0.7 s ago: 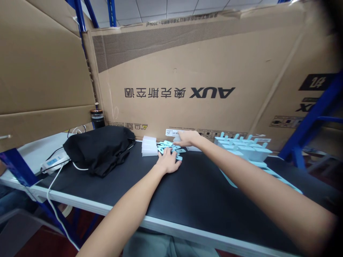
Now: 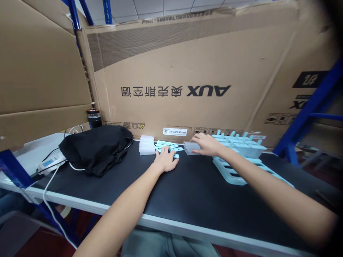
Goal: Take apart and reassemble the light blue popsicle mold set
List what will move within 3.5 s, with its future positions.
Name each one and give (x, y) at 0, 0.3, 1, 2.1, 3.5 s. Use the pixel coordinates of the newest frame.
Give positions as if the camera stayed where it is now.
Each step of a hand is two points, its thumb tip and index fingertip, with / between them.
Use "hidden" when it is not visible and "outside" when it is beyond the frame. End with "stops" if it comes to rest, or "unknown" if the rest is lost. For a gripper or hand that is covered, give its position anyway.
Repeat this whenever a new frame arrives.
translucent popsicle mold cup: (191, 147) (197, 152) stops
translucent popsicle mold cup: (229, 157) (229, 157) (231, 154) (176, 134) (172, 132)
light blue popsicle stick lid: (231, 149) (231, 149) (233, 147) (172, 136) hidden
left hand: (179, 159)/(176, 154) (179, 159)/(175, 153) (179, 159)/(175, 154) (178, 159)/(174, 153) (176, 152)/(169, 151)
right hand: (193, 151)/(191, 143) (225, 146)/(238, 142) (222, 151)/(235, 156) (171, 141)/(175, 132) (173, 137)/(170, 129)

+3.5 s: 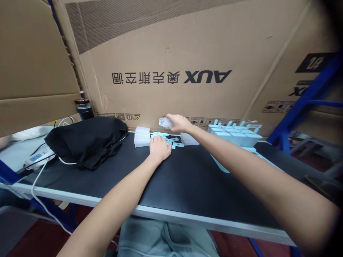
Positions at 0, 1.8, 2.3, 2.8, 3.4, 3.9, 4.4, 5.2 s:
translucent popsicle mold cup: hidden (251, 141) (251, 141) (231, 127) (173, 126) (185, 125) (186, 133) (189, 133)
light blue popsicle stick lid: hidden (253, 134) (254, 133) (231, 118) (169, 128) hidden hidden hidden
left hand: (172, 143)/(165, 142) (179, 145)/(173, 140) (178, 144)/(171, 141) (177, 144)/(171, 142) (178, 143)/(172, 142) (180, 146)/(177, 142) (183, 147)/(177, 142) (186, 145)/(183, 142)
right hand: (169, 128)/(167, 120) (241, 141)/(263, 136) (242, 142)/(259, 141) (224, 127)/(229, 123) (167, 130)/(172, 122) (182, 130)/(183, 123) (186, 136)/(184, 131) (230, 139)/(244, 133)

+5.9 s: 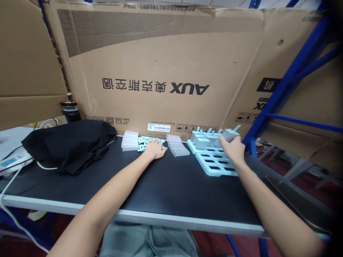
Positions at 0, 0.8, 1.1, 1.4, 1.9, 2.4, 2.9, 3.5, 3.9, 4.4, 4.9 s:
translucent popsicle mold cup: (228, 137) (162, 134) (160, 131) (177, 138) (175, 142) (178, 143) (178, 143) (178, 143) (178, 143) hidden hidden
translucent popsicle mold cup: (201, 144) hidden hidden hidden hidden (202, 144) (202, 143) (201, 143) (202, 142) (171, 132) (159, 129)
light blue popsicle stick lid: (233, 131) (159, 136) hidden hidden hidden hidden hidden hidden hidden hidden hidden
light blue popsicle stick lid: (202, 138) hidden hidden hidden hidden (203, 139) (202, 138) (201, 138) (203, 136) (166, 131) (156, 136)
left hand: (167, 148)/(162, 145) (157, 163)/(152, 157) (157, 163)/(151, 156) (158, 162)/(153, 156) (167, 149)/(163, 148) (171, 146)/(169, 145) (163, 153)/(161, 150) (159, 160)/(153, 152) (158, 160)/(153, 153) (159, 160)/(155, 155) (159, 160)/(154, 155)
right hand: (220, 136)/(228, 136) (156, 139)/(161, 132) (157, 137)/(160, 126) (177, 144)/(173, 131) (179, 145)/(173, 141) (196, 143)/(205, 144) (195, 144)/(203, 149) (195, 144)/(205, 146) (197, 141)/(208, 142) (164, 136)/(170, 127) (153, 134)/(157, 122)

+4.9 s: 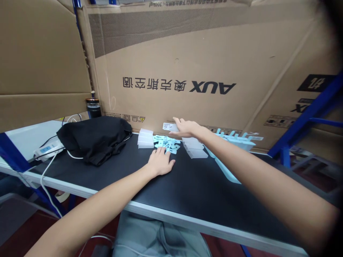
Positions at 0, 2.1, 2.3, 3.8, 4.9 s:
translucent popsicle mold cup: hidden (259, 140) (253, 131) (195, 131) (193, 136)
light blue popsicle stick lid: hidden (269, 136) (256, 124) hidden hidden
right hand: (170, 133)/(174, 121) (251, 137)/(265, 139) (241, 129)/(247, 128) (194, 135)/(193, 128) (234, 134)/(243, 132)

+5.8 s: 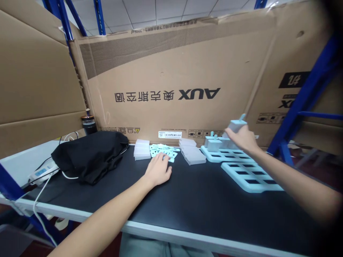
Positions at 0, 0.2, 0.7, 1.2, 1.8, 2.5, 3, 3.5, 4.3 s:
translucent popsicle mold cup: (209, 128) (203, 125) (172, 136) (171, 136) (189, 144) (188, 147) hidden hidden hidden
translucent popsicle mold cup: (213, 146) (213, 146) (213, 146) (213, 146) (213, 146) (213, 146) (212, 146) (201, 135) (173, 136)
light blue popsicle stick lid: (206, 121) (199, 119) (170, 137) hidden hidden hidden hidden hidden hidden
light blue popsicle stick lid: (214, 139) (214, 139) (214, 139) (214, 139) (214, 139) (214, 139) (212, 140) (198, 129) hidden
left hand: (171, 167)/(170, 161) (170, 164)/(175, 161) (170, 169)/(175, 166) (172, 171)/(175, 169) (172, 171)/(173, 170) (171, 172)/(172, 171) (173, 174)/(174, 173) (172, 172)/(172, 173) (170, 169)/(169, 168)

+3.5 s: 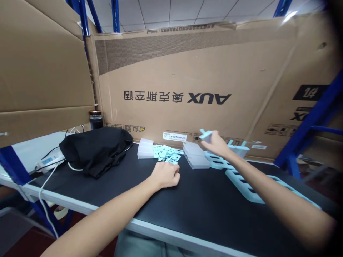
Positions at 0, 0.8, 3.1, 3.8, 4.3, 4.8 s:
translucent popsicle mold cup: (208, 140) (179, 138) hidden hidden hidden hidden
translucent popsicle mold cup: (241, 153) hidden (242, 153) (212, 146) (190, 140) (178, 141)
light blue popsicle stick lid: (243, 147) (243, 147) (245, 147) hidden hidden (173, 142)
left hand: (176, 174)/(175, 175) (174, 171)/(172, 169) (191, 162)/(187, 156) (156, 146)/(158, 141) (147, 160)/(144, 142) (147, 162)/(144, 142)
right hand: (201, 142)/(207, 136) (178, 144)/(178, 136) (233, 153)/(250, 153) unknown

